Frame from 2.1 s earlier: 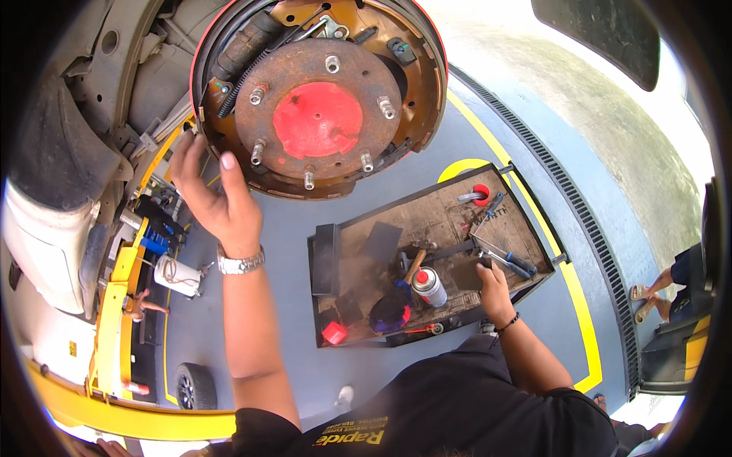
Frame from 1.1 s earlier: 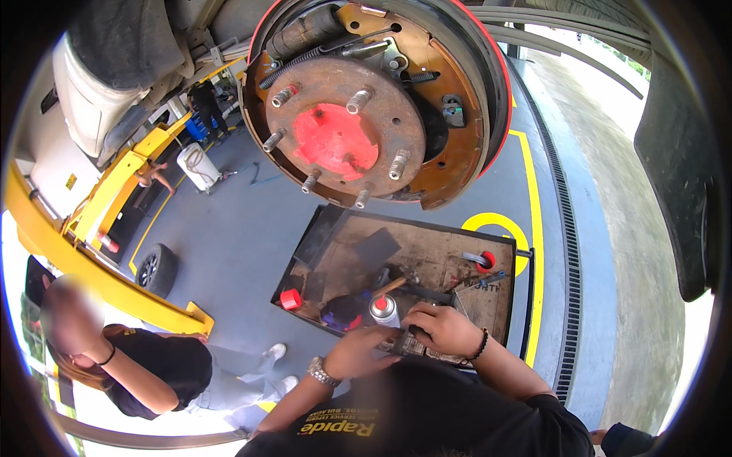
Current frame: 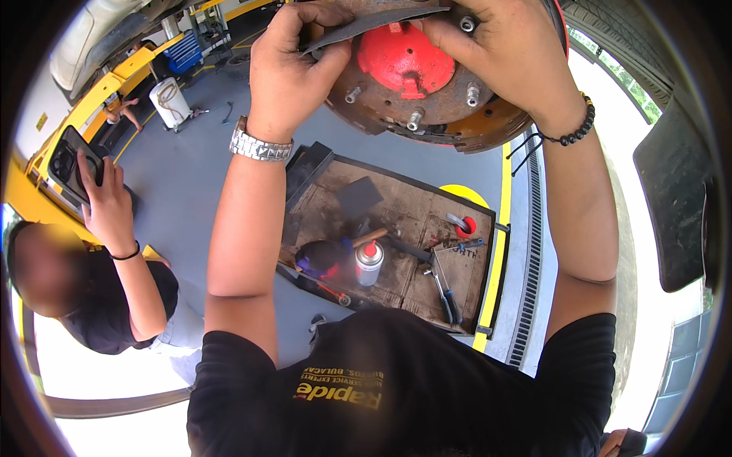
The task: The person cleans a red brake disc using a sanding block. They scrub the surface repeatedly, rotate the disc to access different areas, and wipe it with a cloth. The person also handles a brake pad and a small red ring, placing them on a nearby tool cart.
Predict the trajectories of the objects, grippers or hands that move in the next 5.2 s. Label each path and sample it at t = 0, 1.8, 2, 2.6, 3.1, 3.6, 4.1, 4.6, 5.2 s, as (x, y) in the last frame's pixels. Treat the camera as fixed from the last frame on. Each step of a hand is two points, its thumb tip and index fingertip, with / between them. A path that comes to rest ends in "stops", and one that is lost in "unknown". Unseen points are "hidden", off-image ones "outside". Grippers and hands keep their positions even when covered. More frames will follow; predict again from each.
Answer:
dark sandpaper sheet: (372, 22) hidden (347, 32) (354, 47) (357, 40) (367, 40) (357, 30) (397, 28) (361, 53)
left hand: (350, 31)/(341, 11) (372, 33)/(379, 18) (358, 57)/(335, 26) (365, 58)/(352, 42) (357, 53)/(353, 44) (364, 70)/(356, 70) (355, 48)/(347, 49) (365, 63)/(350, 57) (365, 70)/(349, 69)
right hand: (440, 20)/outside (454, 25)/(446, 4) (438, 13)/outside (437, 10)/outside (417, 15)/(418, 5) (402, 17)/(389, 3) (428, 5)/outside (455, 8)/outside (436, 3)/outside

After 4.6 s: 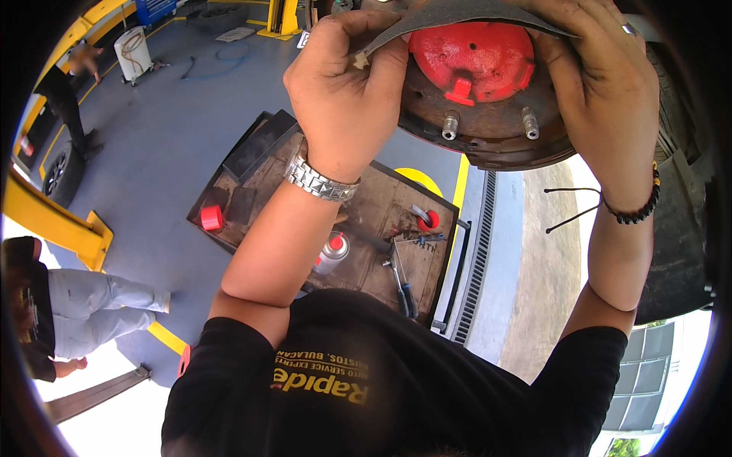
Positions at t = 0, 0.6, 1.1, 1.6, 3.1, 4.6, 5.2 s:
dark sandpaper sheet: (463, 11) (413, 23) (389, 45) (387, 26) (536, 122) (422, 109) (412, 115)
left hand: (403, 36)/(385, 23) (402, 44)/(381, 38) (398, 50)/(370, 37) (387, 47)/(336, 3) (415, 145)/(443, 104) (368, 68)/(400, 45) (356, 50)/(384, 52)
right hand: (537, 20)/(528, 3) (534, 11)/outside (538, 24)/(533, 8) (542, 35)/(532, 16) (578, 124)/(574, 82) (480, 137)/(474, 131) (482, 130)/(475, 127)

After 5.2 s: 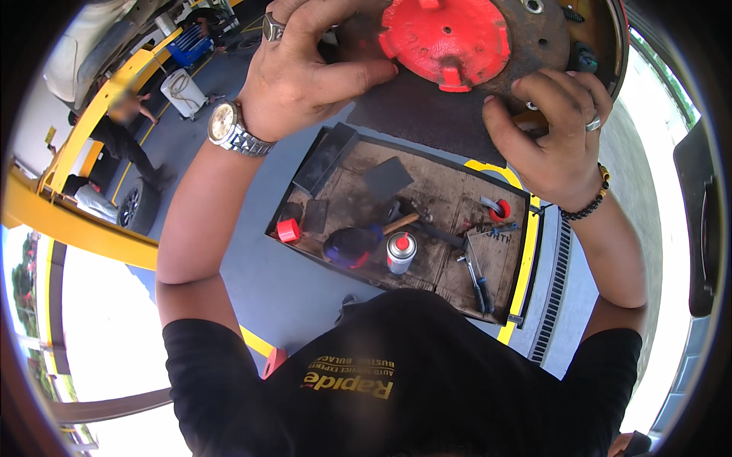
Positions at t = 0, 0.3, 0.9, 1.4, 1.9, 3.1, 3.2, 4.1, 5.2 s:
dark sandpaper sheet: (426, 117) (416, 109) (418, 112) (426, 114) (413, 104) (447, 115) (459, 116) (483, 141) (498, 112)
left hand: (360, 68)/(378, 65) (368, 67)/(379, 58) (366, 56)/(371, 52) (397, 48)/(386, 47) (354, 31)/(346, 40) (378, 52)/(363, 54) (387, 57)/(370, 63) (406, 135)/(416, 104) (430, 114)/(429, 127)
right hand: (503, 114)/(488, 113) (496, 113)/(485, 105) (513, 104)/(501, 115) (513, 97)/(498, 95) (515, 92)/(502, 88) (545, 95)/(527, 104) (543, 92)/(526, 101) (569, 113)/(540, 91) (546, 28)/(551, 46)

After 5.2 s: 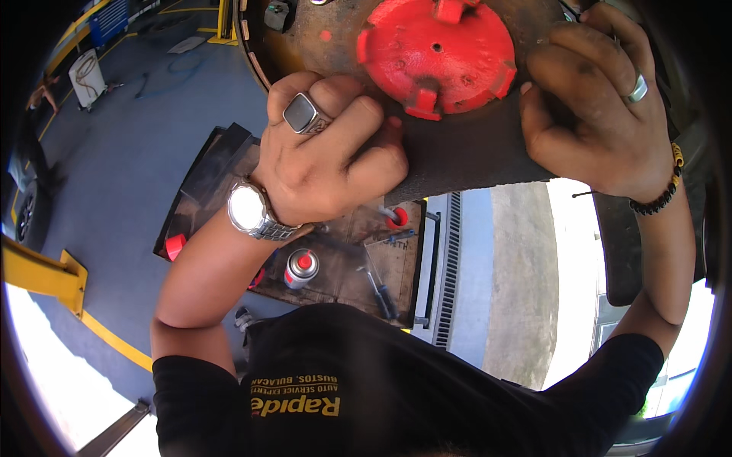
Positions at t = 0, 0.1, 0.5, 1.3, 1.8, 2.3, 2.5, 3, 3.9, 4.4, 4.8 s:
dark sandpaper sheet: (463, 149) (452, 151) (477, 151) (473, 151) (482, 145) (479, 156) (501, 181) (416, 187) (424, 81) (423, 93) (410, 74)
left hand: (373, 135)/(376, 153) (366, 135)/(372, 147) (384, 153)/(388, 153) (377, 151)/(377, 156) (379, 151)/(385, 152) (373, 149)/(377, 151) (401, 177)/(412, 173) (398, 117)/(443, 102) outside/(488, 11) (439, 31)/(491, 19) outside
right hand: (539, 79)/(544, 100) (536, 78)/(547, 103) (561, 77)/(562, 100) (561, 89)/(565, 108) (528, 80)/(546, 94) (544, 95)/(547, 94) (552, 100)/(556, 101) (421, 220)/(451, 198) (402, 127)/(444, 122) (388, 144)/(426, 131) (376, 158)/(437, 132)

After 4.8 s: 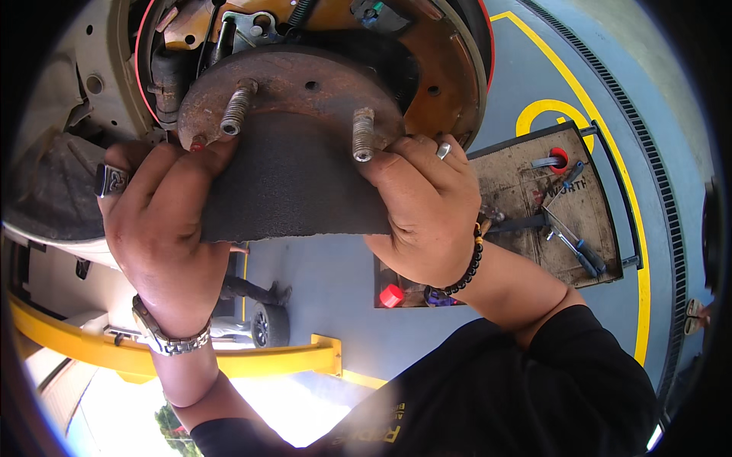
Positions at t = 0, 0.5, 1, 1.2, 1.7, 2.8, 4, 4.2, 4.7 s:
dark sandpaper sheet: (293, 185) (530, 254) (540, 256) (535, 253) (467, 296) (488, 242) (404, 315) (397, 301) (496, 312)
red brake drum: hidden hidden (441, 414) (441, 414) (441, 414) (437, 410) (403, 386) (361, 375) (386, 308)
red spray can cap: (391, 296) (391, 296) (391, 296) (391, 296) (391, 296) (391, 296) (415, 292) (415, 278) (455, 215)
left hand: (226, 198)/(234, 145) (335, 214)/(317, 196) (474, 323)/(457, 323) (489, 356)/(479, 362) (530, 387)/(532, 390) (447, 420)/(449, 421) (391, 389)/(409, 386) (342, 378)/(363, 379) (362, 297)/(374, 309)
right hand: (370, 211)/(370, 165) (544, 264)/(547, 256) (555, 263)/(561, 259) (554, 258)/(558, 256) (484, 293)/(480, 293) (484, 251)/(484, 228) (411, 315)/(418, 308) (405, 297)/(411, 292) (508, 329)/(509, 325)

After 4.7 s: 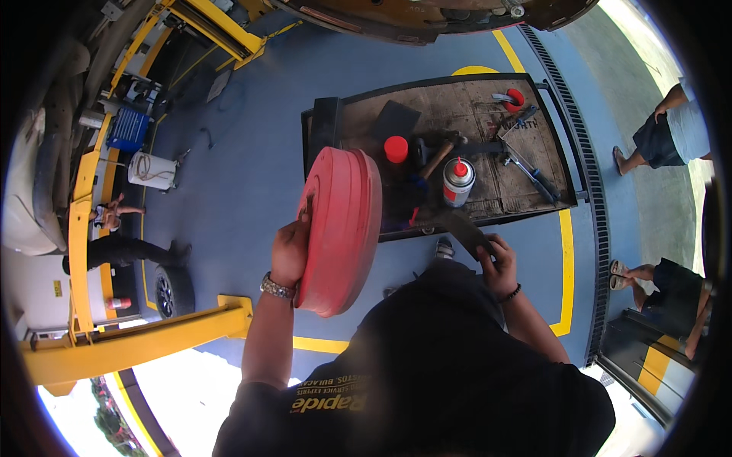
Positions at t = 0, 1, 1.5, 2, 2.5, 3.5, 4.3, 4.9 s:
dark sandpaper sheet: (463, 232) (526, 237) (534, 233) (566, 208) (532, 234) (508, 247) (301, 180) (378, 199)
red brake drum: (337, 228) (364, 193) (367, 192) (367, 192) (369, 188) (351, 216) (342, 191) (322, 178)
thin red ring: hidden (354, 187) (379, 164) (513, 206) stops
left hand: (305, 216)/(317, 234) (361, 214)/(351, 215) (338, 167)/(360, 168) (514, 228)/(510, 221) (414, 244)/(403, 208) (345, 191)/(344, 195) (305, 144)/(324, 154) (289, 171)/(288, 131)
right hand: (479, 248)/(478, 245) (532, 245)/(526, 251) (538, 248)/(537, 245) (565, 226)/(559, 221) (548, 242)/(541, 239) (511, 264)/(511, 256) (328, 173)/(307, 176) (386, 201)/(385, 194)

